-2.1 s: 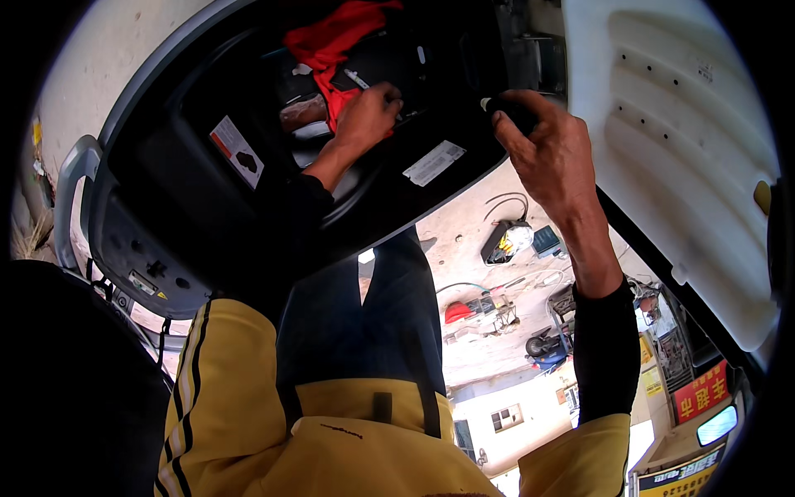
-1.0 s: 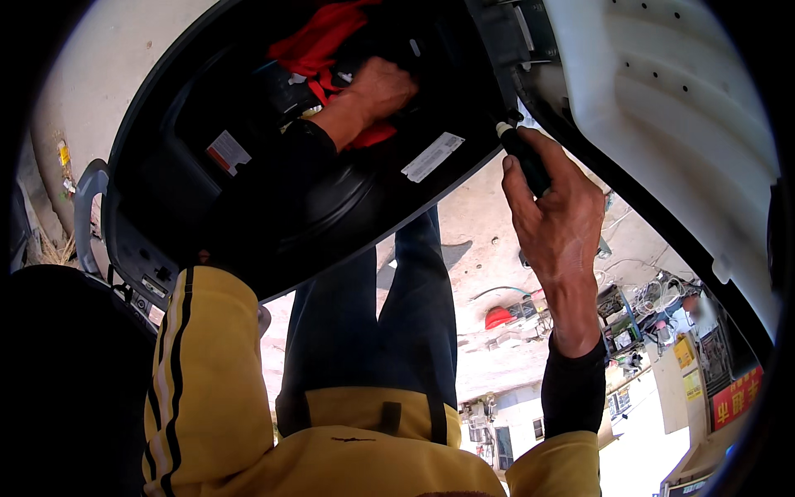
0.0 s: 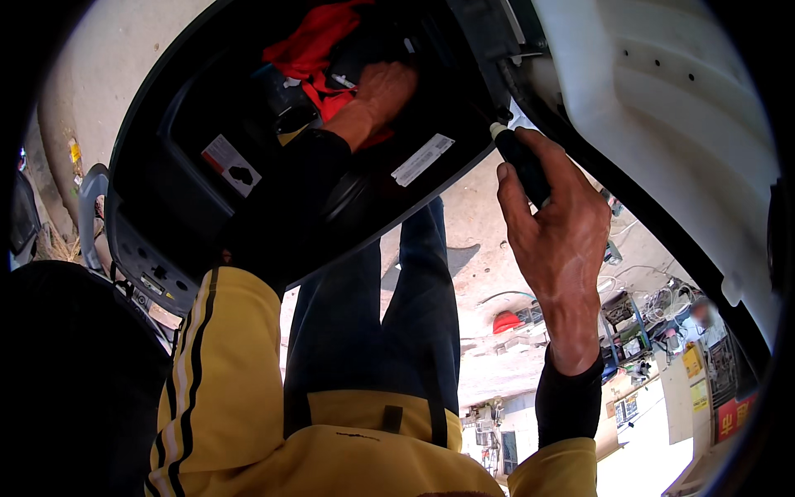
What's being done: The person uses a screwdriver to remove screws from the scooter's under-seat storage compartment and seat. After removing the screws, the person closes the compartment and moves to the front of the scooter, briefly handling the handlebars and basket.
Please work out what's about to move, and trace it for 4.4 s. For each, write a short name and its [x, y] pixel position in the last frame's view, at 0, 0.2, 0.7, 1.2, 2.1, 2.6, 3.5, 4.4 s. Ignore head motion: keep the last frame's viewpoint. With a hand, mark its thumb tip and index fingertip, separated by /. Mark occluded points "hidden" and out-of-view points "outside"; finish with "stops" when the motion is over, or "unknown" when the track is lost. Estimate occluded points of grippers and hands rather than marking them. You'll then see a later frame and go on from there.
screwdriver with dark green handle: [508, 143] [514, 146] [521, 151] [512, 153] [377, 35] [416, 64] [462, 47] [397, 6]
red and black cloth bag: [318, 57] [321, 60] [318, 62] [309, 67] [302, 60] [295, 63] [321, 51] [310, 57]
left hand: [404, 80]/[407, 72] [409, 81]/[410, 71] [410, 80]/[403, 75] [397, 109]/[395, 121] [380, 114]/[386, 107] [346, 30]/[345, 24] [386, 30]/[380, 22] [372, 27]/[377, 16]
right hand: [510, 168]/[524, 135] [518, 172]/[534, 139] [528, 183]/[544, 148] [519, 184]/[536, 150] [388, 54]/[387, 27] [422, 87]/[435, 53] [470, 81]/[480, 42] [421, 35]/outside

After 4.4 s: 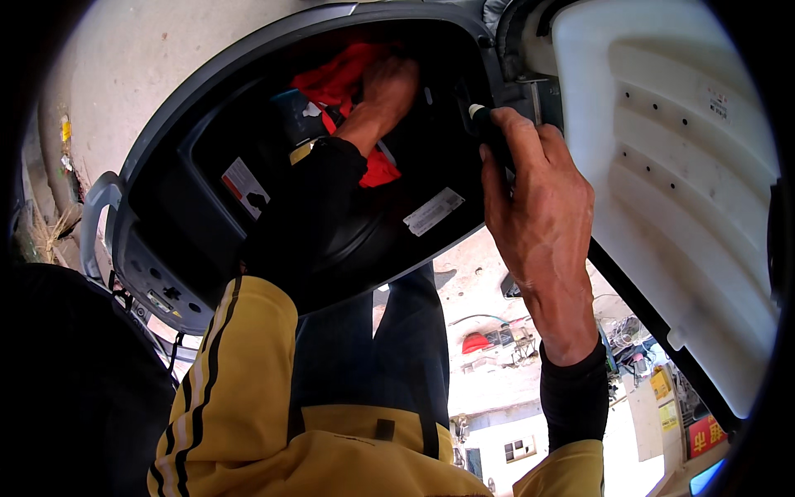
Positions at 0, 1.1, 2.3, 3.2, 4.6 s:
screwdriver with dark green handle: [482, 121] [425, 111] [409, 107] stops
red and black cloth bag: [342, 94] [321, 99] stops
left hand: [407, 75]/[413, 64] [404, 82]/[409, 88] [400, 82]/[400, 87] [400, 81]/[404, 82] [393, 86]/[392, 76]
right hand: [496, 154]/[500, 120] [450, 138]/[439, 102] [432, 132]/[420, 98] [433, 130]/[418, 91] [432, 131]/[419, 91]

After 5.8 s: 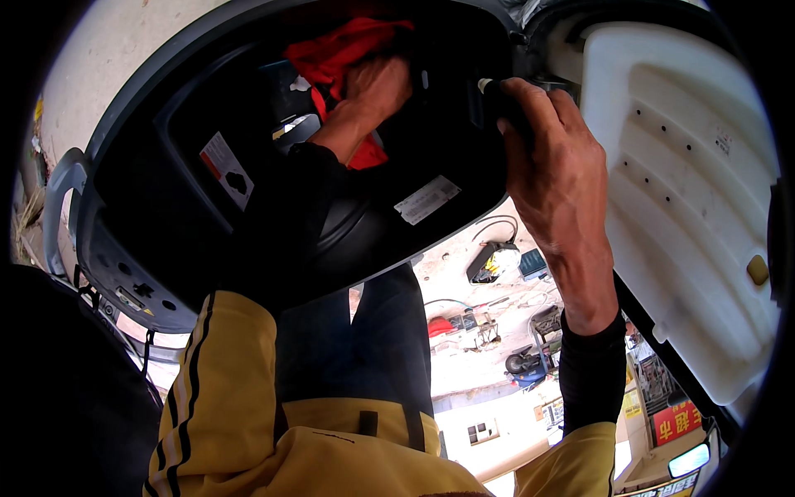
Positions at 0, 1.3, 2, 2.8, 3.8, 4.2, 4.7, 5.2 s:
screwdriver with dark green handle: [492, 91] [498, 101] [463, 82] [463, 121] [442, 223] [430, 277] [438, 258] [433, 269]
red and black cloth bag: [334, 72] [335, 71] [337, 78] [352, 95] stops
left hand: [401, 76]/[408, 53] [422, 67]/[429, 76] [391, 85]/[394, 90] [353, 182]/[357, 192] [86, 340]/[85, 331] [83, 339]/[81, 330] [86, 337]/[84, 329] [84, 334]/[82, 323]
right hand: [513, 123]/[510, 87] [513, 129]/[514, 96] [479, 106]/[494, 75] [497, 151]/[509, 122] [460, 225]/[484, 202] [446, 284]/[480, 251] [456, 278]/[481, 240] [432, 281]/[471, 237]

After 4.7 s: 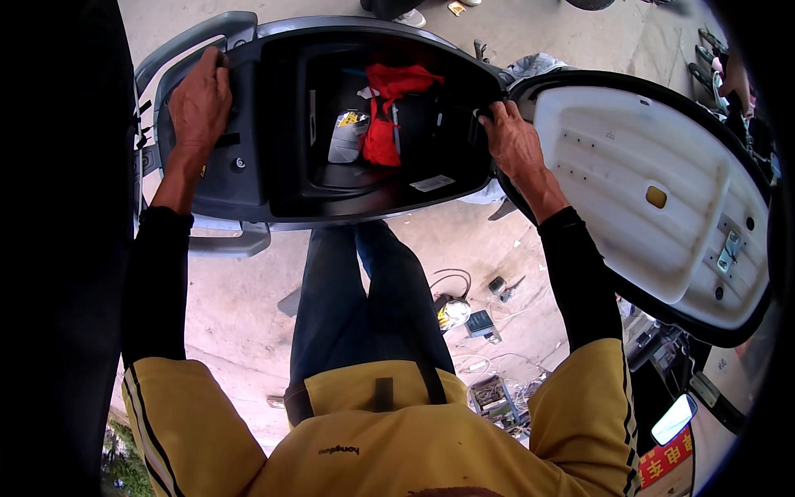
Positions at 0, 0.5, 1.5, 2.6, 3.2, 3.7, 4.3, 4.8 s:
screwdriver with dark green handle: [481, 116] [482, 111] [484, 107] [488, 108] [488, 101] [492, 106] [487, 115] [491, 104]
left hand: [220, 64]/[217, 63] [224, 60]/[221, 59] [225, 58]/[223, 56] [227, 52]/[223, 52] [223, 52]/[220, 53] [228, 54]/[223, 54] [229, 57]/[225, 58] [226, 46]/[222, 47]
right hand: [488, 121]/[497, 111] [484, 109]/[496, 102] [484, 104]/[495, 97] [493, 105]/[505, 99] stops

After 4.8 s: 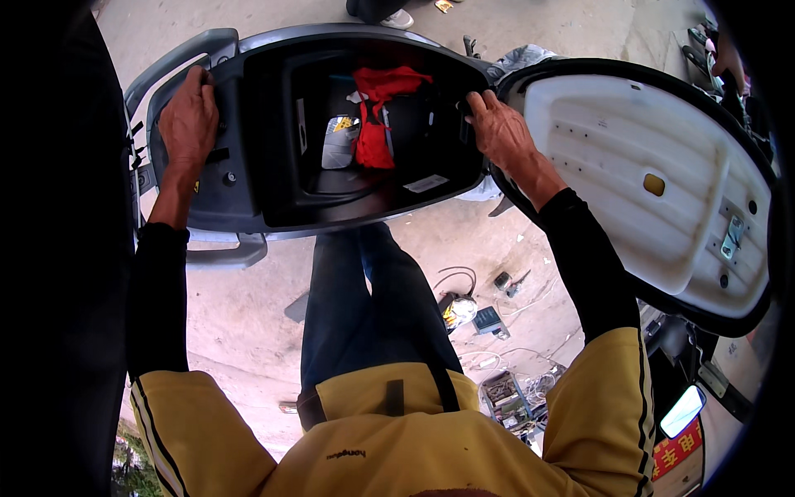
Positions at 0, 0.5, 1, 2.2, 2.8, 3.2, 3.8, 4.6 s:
screwdriver with dark green handle: [466, 107] [460, 108] [463, 106] [466, 106] [461, 106] [466, 95] [438, 189] [128, 89]
left hand: [206, 81]/[203, 81] [206, 86]/[203, 87] [207, 85]/[204, 85] [209, 80]/[205, 82] [203, 86]/[198, 86] [216, 75]/[212, 77] [123, 187]/[124, 168] [113, 191]/[119, 177]
right hand: [466, 114]/[479, 101] [463, 109]/[472, 106] [463, 103]/[474, 106] [466, 101]/[474, 106] [474, 116]/[470, 106] [469, 99]/[467, 96] [437, 206]/[449, 177] [137, 130]/[120, 105]

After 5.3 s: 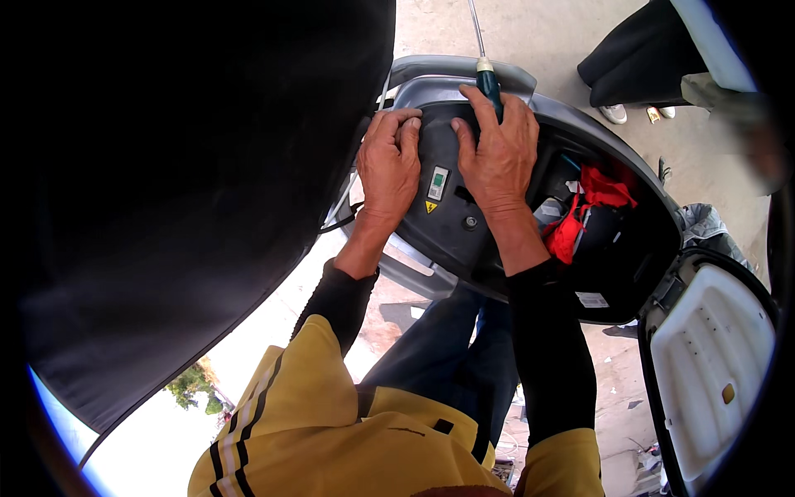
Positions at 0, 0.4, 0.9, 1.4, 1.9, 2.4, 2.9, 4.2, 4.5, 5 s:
screwdriver with dark green handle: [486, 73] [490, 72] [493, 70] [495, 71] [491, 71] [497, 70] [499, 71] [330, 249] stops
left hand: [413, 121]/[415, 116] [418, 117]/[420, 107] [422, 118]/[424, 106] [422, 119]/[419, 112] [422, 115]/[417, 113] [425, 109]/[418, 109] [427, 116]/[427, 110] [381, 160]/[385, 146] [388, 159]/[390, 146] [394, 156]/[392, 143]
right hand: [461, 122]/[467, 89] [465, 119]/[472, 87] [470, 116]/[476, 85] [471, 116]/[478, 86] [468, 116]/[473, 86] [476, 113]/[480, 85] [480, 114]/[481, 83] [353, 229]/[263, 215] [346, 239]/[279, 221] [338, 231]/[269, 216]

